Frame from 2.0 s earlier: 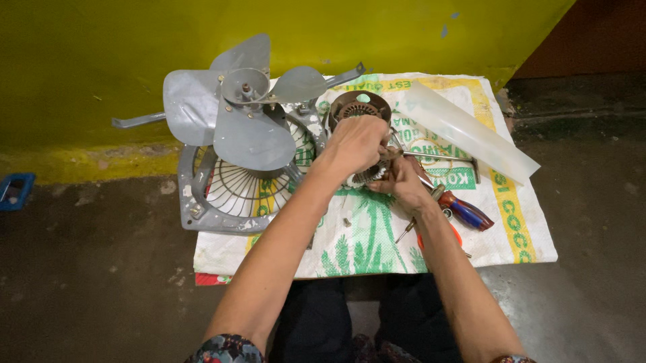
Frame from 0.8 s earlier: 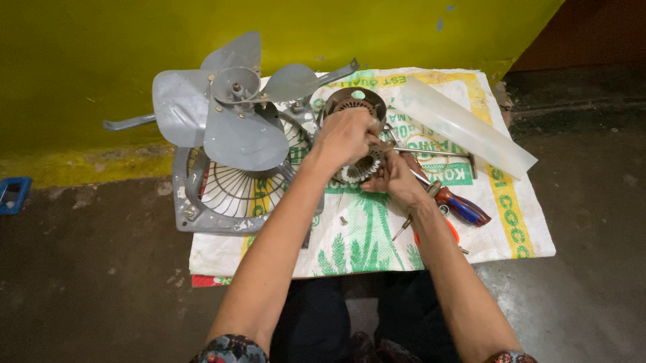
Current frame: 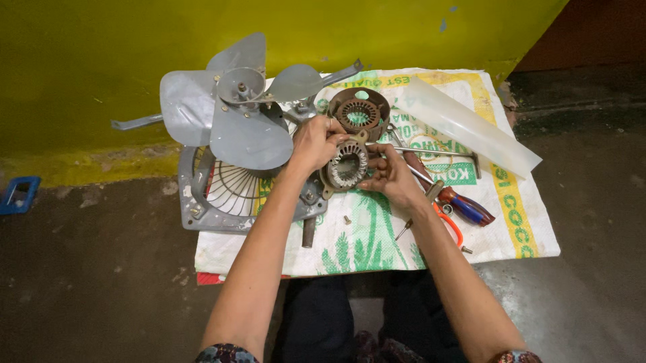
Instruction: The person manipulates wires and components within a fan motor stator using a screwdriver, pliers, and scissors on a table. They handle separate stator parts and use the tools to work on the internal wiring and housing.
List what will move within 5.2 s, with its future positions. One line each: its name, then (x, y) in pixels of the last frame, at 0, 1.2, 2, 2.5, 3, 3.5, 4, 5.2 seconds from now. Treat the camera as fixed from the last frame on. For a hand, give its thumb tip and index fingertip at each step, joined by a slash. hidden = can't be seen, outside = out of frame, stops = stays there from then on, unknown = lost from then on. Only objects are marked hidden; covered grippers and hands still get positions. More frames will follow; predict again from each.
left hand: (345, 138)/(344, 135) (347, 135)/(335, 139) (348, 140)/(334, 142) (348, 141)/(332, 142) (350, 142)/(335, 143) (347, 142)/(337, 142) (350, 143)/(336, 141) (356, 142)/(346, 141)
right hand: (364, 187)/(366, 150) (366, 184)/(367, 157) (348, 195)/(354, 183) (348, 196)/(357, 182) (349, 193)/(358, 184) (350, 195)/(359, 185) (350, 194)/(359, 184) (358, 188)/(369, 172)

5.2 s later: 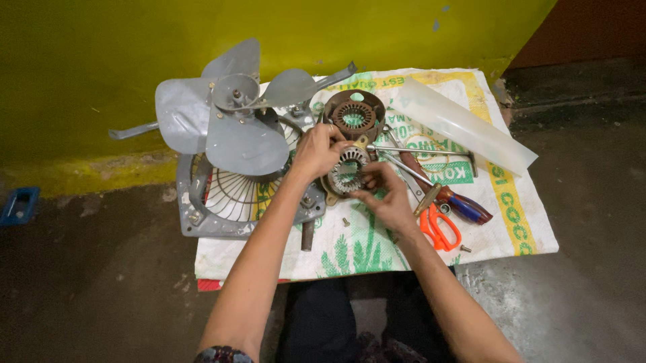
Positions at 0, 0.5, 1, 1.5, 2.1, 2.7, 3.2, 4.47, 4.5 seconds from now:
round motor stator with white slot liners: (347, 170) (358, 173) (356, 172) (352, 173) (362, 162) (360, 164) (350, 160) stops
left hand: (351, 144)/(341, 143) (376, 165)/(369, 152) (335, 151)/(335, 140) (331, 153)/(329, 154) (362, 135)/(359, 134) (379, 150)/(367, 141) (340, 144)/(338, 140) stops
right hand: (354, 190)/(364, 174) (390, 165)/(376, 163) (382, 160)/(376, 168) (379, 162)/(369, 164) (388, 161)/(379, 154) (379, 176)/(381, 158) (372, 167)/(372, 156) (368, 175)/(374, 152) (368, 175)/(374, 152)

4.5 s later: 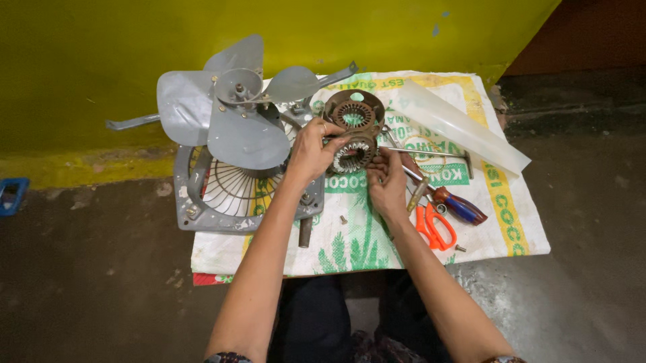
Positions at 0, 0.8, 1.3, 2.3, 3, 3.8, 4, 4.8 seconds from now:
left hand: (346, 140)/(342, 133) (349, 190)/(349, 174) (348, 198)/(351, 187) (365, 178)/(365, 179) (371, 185)/(370, 183) (374, 187)/(371, 187) stops
right hand: (370, 173)/(376, 150) (369, 196)/(371, 195) (369, 187)/(375, 186) (374, 183)/(375, 181) (375, 183)/(373, 182) (380, 186)/(377, 184) (380, 187)/(377, 185) (376, 184)/(372, 187)

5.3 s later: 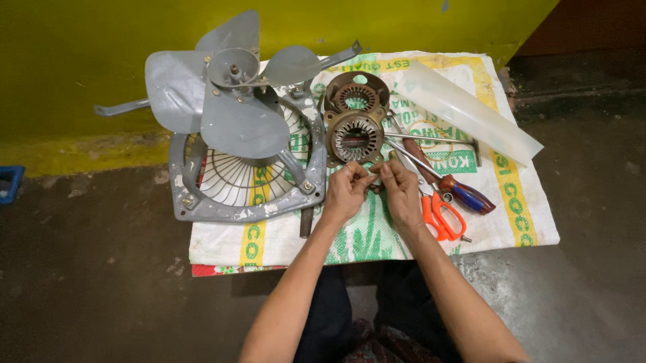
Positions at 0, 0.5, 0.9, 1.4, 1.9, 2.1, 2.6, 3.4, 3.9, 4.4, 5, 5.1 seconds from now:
slim olive-brown handled screwdriver: (398, 171) (398, 171) (398, 171) (398, 171) (398, 171) (398, 171) (398, 171) (398, 171) (398, 171) (398, 171) (400, 173) (409, 153)
left hand: (368, 177)/(366, 179) (368, 178)/(364, 177) (380, 189)/(373, 173) (366, 172)/(369, 172) (362, 168)/(362, 169) (362, 168)/(361, 170) (363, 169)/(361, 174) (363, 169)/(359, 174) (365, 169)/(363, 175) (370, 175)/(372, 175) (372, 173)/(371, 175) (372, 194)/(375, 182)
right hand: (379, 168)/(373, 176) (375, 173)/(373, 176) (380, 168)/(380, 170) (379, 168)/(378, 169) (374, 175)/(370, 177) (369, 180)/(367, 180) (367, 177)/(368, 182) (364, 182)/(369, 185) (366, 180)/(368, 183) (383, 187)/(394, 183) (400, 193)/(414, 198) (400, 181)/(407, 190)

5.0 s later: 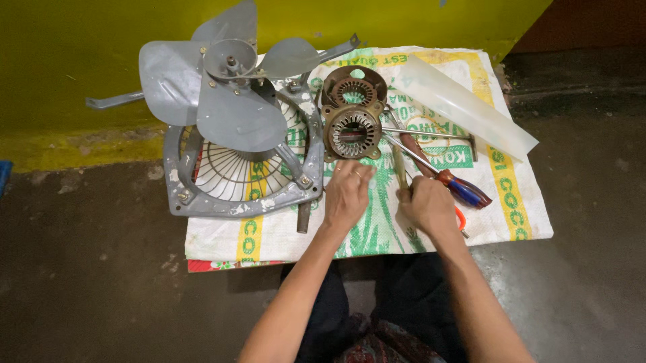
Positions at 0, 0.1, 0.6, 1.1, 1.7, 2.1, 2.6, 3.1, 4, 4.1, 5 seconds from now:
slim olive-brown handled screwdriver: (400, 168) (409, 149) (420, 157) (417, 153) (404, 143) (402, 147) (407, 147) (406, 148) stops
left hand: (371, 169)/(370, 171) (372, 190)/(374, 178) (364, 200)/(365, 186) (362, 201)/(362, 192) (362, 189)/(362, 186) (364, 193)/(363, 181) (365, 190)/(365, 178) (366, 195)/(365, 178) (367, 197)/(367, 179) (366, 195)/(366, 178) (369, 194)/(365, 187)
right hand: (398, 189)/(413, 193) (399, 177)/(406, 186) (387, 168)/(390, 163) (386, 167)/(388, 162) (379, 167)/(384, 157) (378, 174)/(382, 162) (379, 169)/(385, 157) (377, 168)/(386, 152) (375, 168)/(382, 159) stops

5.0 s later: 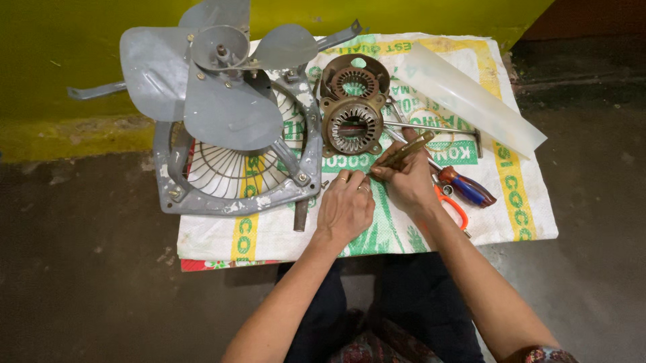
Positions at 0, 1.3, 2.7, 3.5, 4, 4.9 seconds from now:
slim olive-brown handled screwdriver: (407, 149) (407, 152) (415, 162) (413, 162) stops
right hand: (374, 170)/(381, 159) (375, 167)/(395, 129) (377, 174)/(382, 173) (373, 173)/(380, 173) (373, 171)/(381, 169) (372, 168)/(382, 164)

